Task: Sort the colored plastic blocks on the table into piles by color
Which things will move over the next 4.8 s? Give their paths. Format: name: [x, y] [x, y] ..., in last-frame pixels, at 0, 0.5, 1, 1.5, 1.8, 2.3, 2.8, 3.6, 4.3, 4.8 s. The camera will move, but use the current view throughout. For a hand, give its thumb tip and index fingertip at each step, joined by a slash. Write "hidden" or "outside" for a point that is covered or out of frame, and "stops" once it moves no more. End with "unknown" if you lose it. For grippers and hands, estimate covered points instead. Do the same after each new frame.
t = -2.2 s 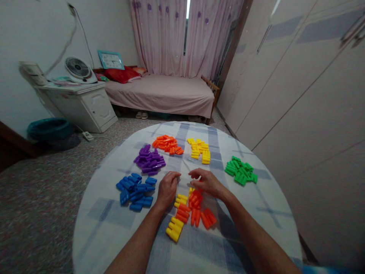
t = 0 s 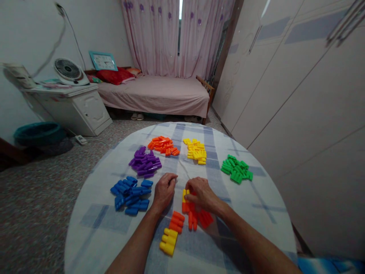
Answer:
small yellow block: [185, 196] [183, 177] [200, 149] hidden hidden hidden hidden hidden hidden hidden
small orange block: [186, 207] [182, 184] [182, 184] [182, 184] [182, 189] [162, 150] [157, 142] hidden hidden hidden
orange three-peg block: [196, 196] [196, 196] [196, 196] [196, 196] [196, 196] [196, 196] [196, 196] [197, 196] [166, 150] hidden
left hand: [174, 180]/[178, 178] [183, 184]/[182, 183] [182, 184]/[181, 185] [182, 183]/[181, 185] [181, 186]/[181, 189] [168, 149]/[166, 149] [159, 144]/[160, 137] [197, 201]/[195, 193] [171, 154]/[168, 151] [179, 181]/[181, 173]
right hand: [187, 196]/[186, 190] [187, 173]/[185, 173] [202, 147]/[202, 147] unknown

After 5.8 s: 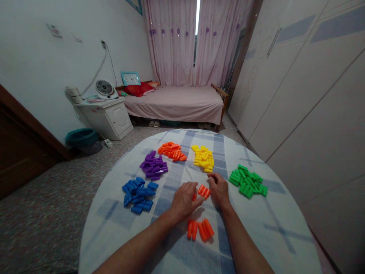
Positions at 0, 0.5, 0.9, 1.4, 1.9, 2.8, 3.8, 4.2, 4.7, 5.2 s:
orange three-peg block: [204, 192] [197, 183] [175, 159] [170, 159] [168, 161] hidden hidden hidden hidden hidden
orange three-peg block: [194, 196] [191, 199] [191, 199] [191, 199] [192, 199] [176, 152] hidden hidden hidden hidden
yellow three-peg block: [178, 219] [182, 208] [182, 208] [182, 208] [182, 208] [182, 208] [182, 208] [182, 208] [182, 209] [198, 168]
left hand: [203, 198]/[200, 187] [199, 188]/[196, 177] [177, 163]/[175, 156] [175, 158]/[172, 151] [196, 207]/[191, 196] [177, 154]/[175, 149] [173, 159]/[172, 158] [180, 169]/[181, 165] [181, 218]/[188, 205] [202, 173]/[199, 167]

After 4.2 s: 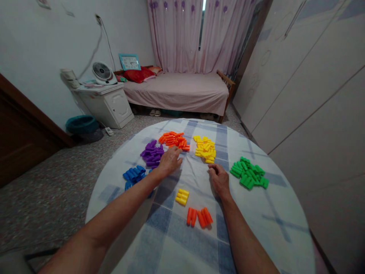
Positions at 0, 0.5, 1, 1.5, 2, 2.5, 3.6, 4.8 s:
yellow three-peg block: [182, 197] [183, 198] [199, 158] stops
orange two-peg block: [192, 217] [192, 217] [192, 217] [192, 217] [190, 209] [174, 143] hidden hidden
orange three-peg block: [205, 218] [205, 218] [205, 218] [205, 218] [205, 218] [205, 218] [206, 203] hidden
left hand: [181, 159]/[182, 154] [181, 205]/[188, 194] [203, 164]/[200, 157] [201, 180]/[203, 171] [189, 212]/[193, 204] [177, 150]/[179, 144] [205, 208]/[204, 199] [196, 185]/[199, 177]

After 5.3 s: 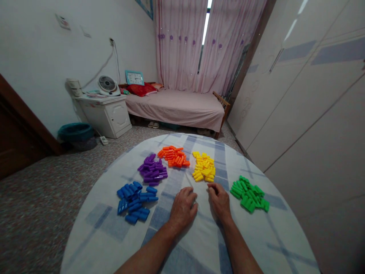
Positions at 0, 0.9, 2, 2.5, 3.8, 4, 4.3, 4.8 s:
pile of green blocks: [249, 195] [248, 196] [244, 222] [243, 219] [217, 228] stops
pile of yellow blocks: [204, 167] [204, 167] [204, 167] [204, 167] [204, 165] [204, 165] [207, 164] [211, 165]
right hand: [211, 188]/[208, 185] [231, 179]/[234, 177] [261, 191]/[257, 187] [246, 199]/[240, 195] [199, 184]/[196, 176] [195, 178]/[192, 171] [204, 177]/[203, 169] [196, 167]/[196, 159]

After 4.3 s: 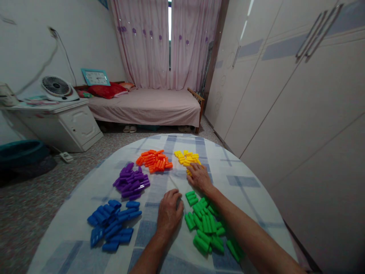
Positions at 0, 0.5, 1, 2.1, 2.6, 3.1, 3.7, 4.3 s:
pile of yellow blocks: [189, 161] [194, 162] [197, 163] [213, 168] [208, 168] stops
pile of blue blocks: [113, 224] [113, 224] [113, 224] [113, 224] [113, 224] [113, 224] [116, 220] [128, 225]
left hand: [180, 202]/[183, 196] [180, 202]/[183, 196] [179, 202]/[183, 196] [180, 201]/[183, 196] [180, 202]/[183, 197] [182, 203]/[185, 196] [101, 215]/[103, 204] [111, 219]/[115, 207]
right hand: [188, 175]/[186, 168] [179, 168]/[178, 159] [179, 157]/[179, 153] [194, 174]/[192, 169] [210, 182]/[216, 169] [230, 188]/[233, 180] [231, 192]/[231, 184] [232, 193]/[230, 185]

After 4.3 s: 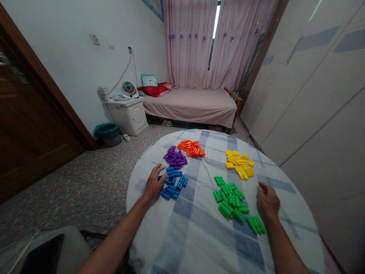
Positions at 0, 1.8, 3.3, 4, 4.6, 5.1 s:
pile of blue blocks: [173, 183] [178, 198] stops
pile of purple blocks: [175, 158] [175, 158] [174, 155] [174, 164] stops
left hand: [167, 174]/[167, 170] [180, 186]/[182, 178] [190, 164]/[192, 159] [181, 150]/[177, 148] stops
right hand: [260, 188]/[259, 183] [262, 194]/[258, 189] [238, 185]/[235, 183] [237, 187]/[236, 184] stops

